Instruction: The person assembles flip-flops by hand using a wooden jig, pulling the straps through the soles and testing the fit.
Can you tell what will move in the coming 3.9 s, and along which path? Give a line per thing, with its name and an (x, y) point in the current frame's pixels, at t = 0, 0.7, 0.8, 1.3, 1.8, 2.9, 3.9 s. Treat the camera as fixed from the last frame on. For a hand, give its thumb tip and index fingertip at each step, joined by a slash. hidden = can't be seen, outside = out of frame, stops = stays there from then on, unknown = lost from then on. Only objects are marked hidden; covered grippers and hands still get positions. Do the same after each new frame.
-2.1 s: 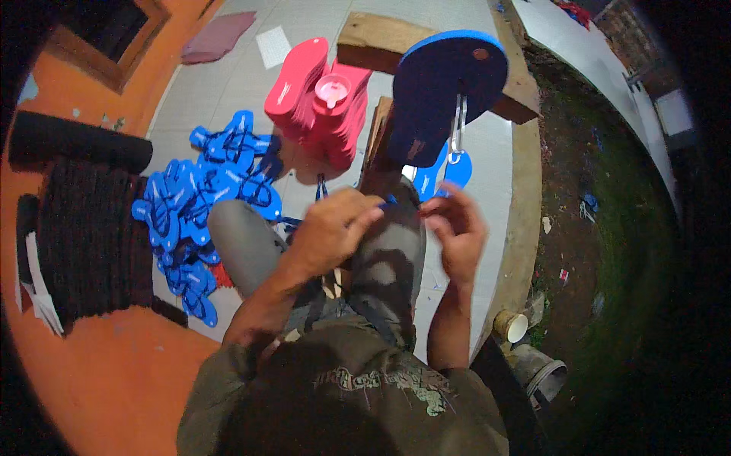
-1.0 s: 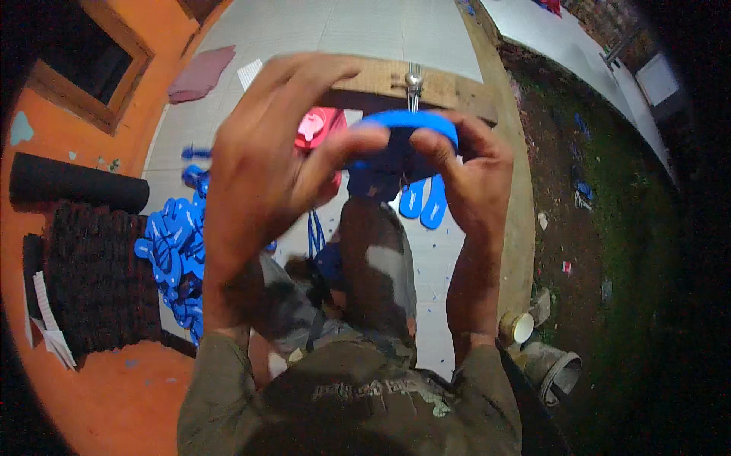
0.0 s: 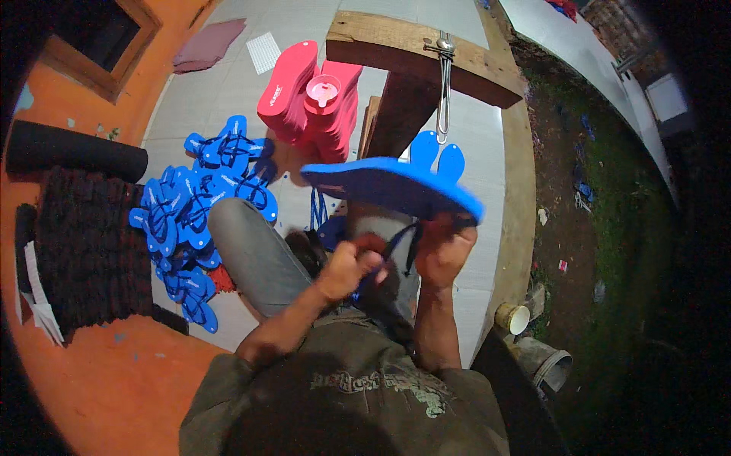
blue flip-flop sole: (394, 188) (393, 227) (402, 214) (426, 188) (435, 66) (427, 85) (430, 84)
blue Y-shaped strap: (396, 242) hidden hidden hidden hidden (391, 160) (414, 168)
left hand: (373, 250)/(385, 243) (388, 216)/(397, 192) (398, 209)/(410, 183) (419, 176)/(429, 151) (431, 66)/(374, 34) (323, 111)/(321, 101) (483, 36)/(449, 36)
right hand: (444, 222)/(449, 204) (423, 217)/(419, 192) (440, 213)/(435, 184) (455, 181)/(451, 161) (469, 92)/(470, 104) (500, 192)/(494, 184) (457, 153)/(426, 166)

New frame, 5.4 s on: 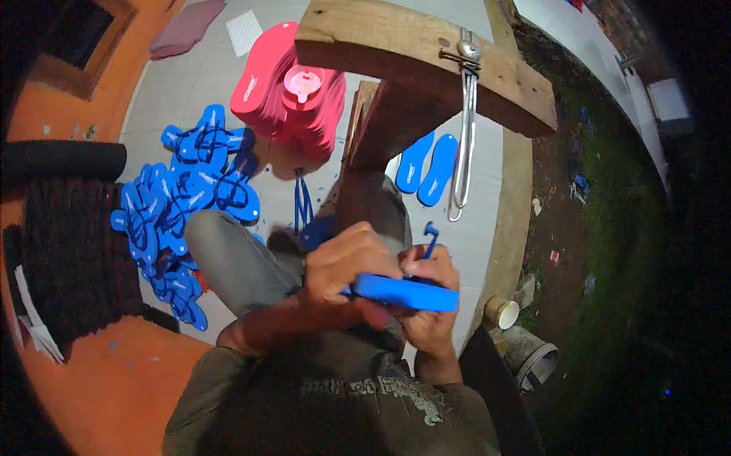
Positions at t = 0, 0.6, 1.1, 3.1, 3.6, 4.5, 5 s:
blue flip-flop sole: (405, 293) (460, 267) (507, 261) (466, 183) (411, 420) (374, 246) (312, 214)
blue Y-shaped strap: (427, 249) (521, 244) (538, 189) (439, 187) (460, 378) (374, 246) (299, 222)
left hand: (393, 314)/(395, 260) (422, 286)/(430, 230) (425, 211)/(425, 189) (433, 114)/(426, 104) (423, 237)/(413, 198) (376, 285)/(367, 282) (249, 240)/(241, 218)
right hand: (405, 286)/(411, 266) (451, 277)/(479, 268) (487, 224)/(497, 194) (472, 171)/(492, 131) (453, 227)/(475, 193) (406, 220)/(402, 214) (374, 197)/(365, 183)

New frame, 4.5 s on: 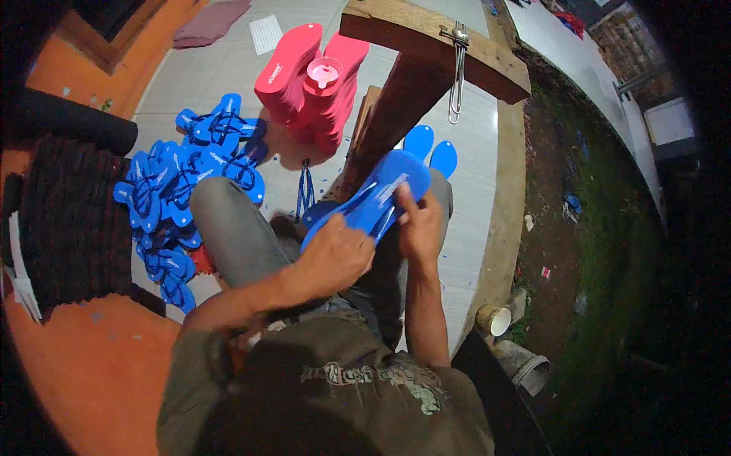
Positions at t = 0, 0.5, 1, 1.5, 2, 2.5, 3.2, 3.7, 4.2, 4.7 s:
blue flip-flop sole: (371, 205) (321, 184) (255, 177) (312, 193) (317, 232) (317, 256) (348, 271) (128, 180) (186, 131) (186, 131)
blue Y-shaped strap: (371, 211) (303, 192) (235, 191) (290, 196) (305, 240) (302, 260) (332, 265) (128, 193) hidden hidden
assembled blue flip-flop: (320, 213) (320, 213) (339, 196) (351, 259) (359, 266) (362, 255) (367, 228) (145, 216) (183, 135) (183, 135)
blue flip-flop sole: (417, 145) (417, 145) (417, 145) (417, 145) (417, 145) (417, 145) (417, 145) (415, 154) (444, 173) (405, 181)
left hand: (372, 250)/(363, 245) (255, 202)/(248, 187) (182, 182)/(184, 176) (249, 143)/(256, 140) (279, 190)/(270, 182) (282, 206)/(284, 196) (321, 236)/(320, 228) (132, 223)/(133, 216) (313, 206)/(309, 180) (386, 192)/(383, 175)
right hand: (400, 186)/(396, 184) (372, 174)/(364, 164) (363, 177)/(375, 171) (403, 232)/(410, 224) (397, 251)/(409, 231) (370, 288)/(381, 267) (364, 267)/(378, 251) (414, 177)/(421, 174) (436, 201)/(438, 189) (416, 196)/(422, 175)

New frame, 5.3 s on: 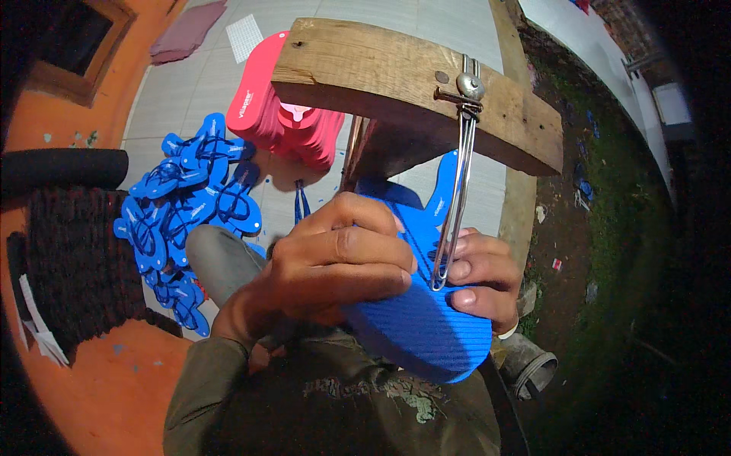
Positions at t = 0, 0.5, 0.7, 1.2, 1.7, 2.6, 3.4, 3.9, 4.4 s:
blue flip-flop sole: (417, 291) (435, 137) (441, 142) (414, 101) stops
blue flip-flop sole: (443, 188) (443, 188) (443, 188) (444, 189) (394, 284) (470, 299) (447, 151) stops
small pink cup: (297, 113) (297, 113) (297, 113) (297, 113) (297, 113) (297, 113) (295, 103) (303, 242) (299, 251)
left hand: (392, 298)/(389, 279) (414, 137)/(325, 90) (422, 104)/(341, 55) (312, 254)/(304, 250) (402, 265)/(391, 241) (427, 229)/(393, 175) (313, 124)/(288, 85) (309, 259)/(303, 200) (315, 261)/(291, 203)
right hand: (437, 318)/(447, 300) (465, 154)/(572, 141) (484, 121)/(582, 134) (427, 203)/(453, 201) (393, 327)/(433, 279) (464, 243)/(522, 221) (330, 263)/(338, 246) (303, 297)/(309, 244) (403, 361)/(476, 225)

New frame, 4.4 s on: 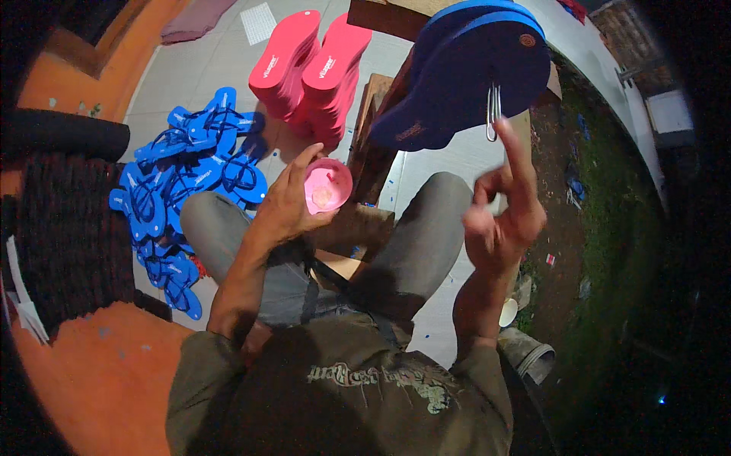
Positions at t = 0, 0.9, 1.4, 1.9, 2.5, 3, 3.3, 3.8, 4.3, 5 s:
small pink cup: (326, 186) (288, 181) (283, 188) stops
blue Y-shaped strap: (308, 188) (308, 188) (311, 199) (332, 193) (440, 230) (423, 215) (435, 228) (429, 228) (426, 225) (432, 219)
blue Y-shaped strap: (303, 191) (303, 191) (311, 211) (321, 201) (324, 261) hidden hidden hidden hidden hidden
left hand: (333, 212)/(317, 145) (302, 188)/(282, 164) (310, 174)/(302, 167) (328, 203)/(331, 190) (356, 200)/(348, 179) (418, 233)/(409, 228) (431, 215)/(425, 224) (432, 209)/(431, 225) (427, 217)/(424, 231) (414, 247)/(402, 239)
right hand: (468, 232)/(504, 128) (401, 181)/(422, 162) (373, 187)/(381, 181) (341, 192)/(341, 191) (448, 236)/(434, 228) (438, 200)/(439, 188) (452, 219)/(439, 228) (455, 213)/(438, 216) (448, 216)/(430, 219) (470, 191)/(459, 183)

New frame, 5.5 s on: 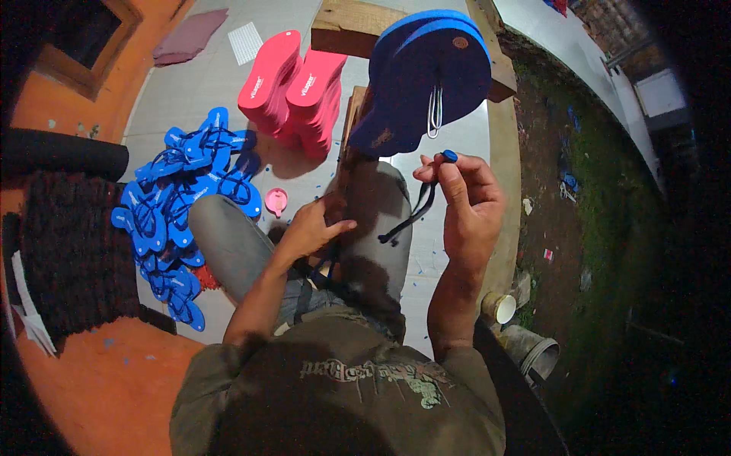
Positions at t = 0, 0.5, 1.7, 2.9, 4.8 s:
blue flip-flop sole: (425, 88) (425, 88) (425, 88) (403, 220) (427, 52)
blue Y-shaped strap: (420, 203) (437, 152) (480, 150) (386, 267) (382, 131)
left hand: (351, 227)/(339, 204) (340, 235)/(331, 216) (335, 235)/(328, 221) (408, 230)/(379, 180) (362, 119)/(341, 112)
right hand: (447, 167)/(438, 158) (444, 148)/(432, 151) (471, 111)/(476, 93) (418, 247)/(414, 215) (389, 143)/(402, 138)

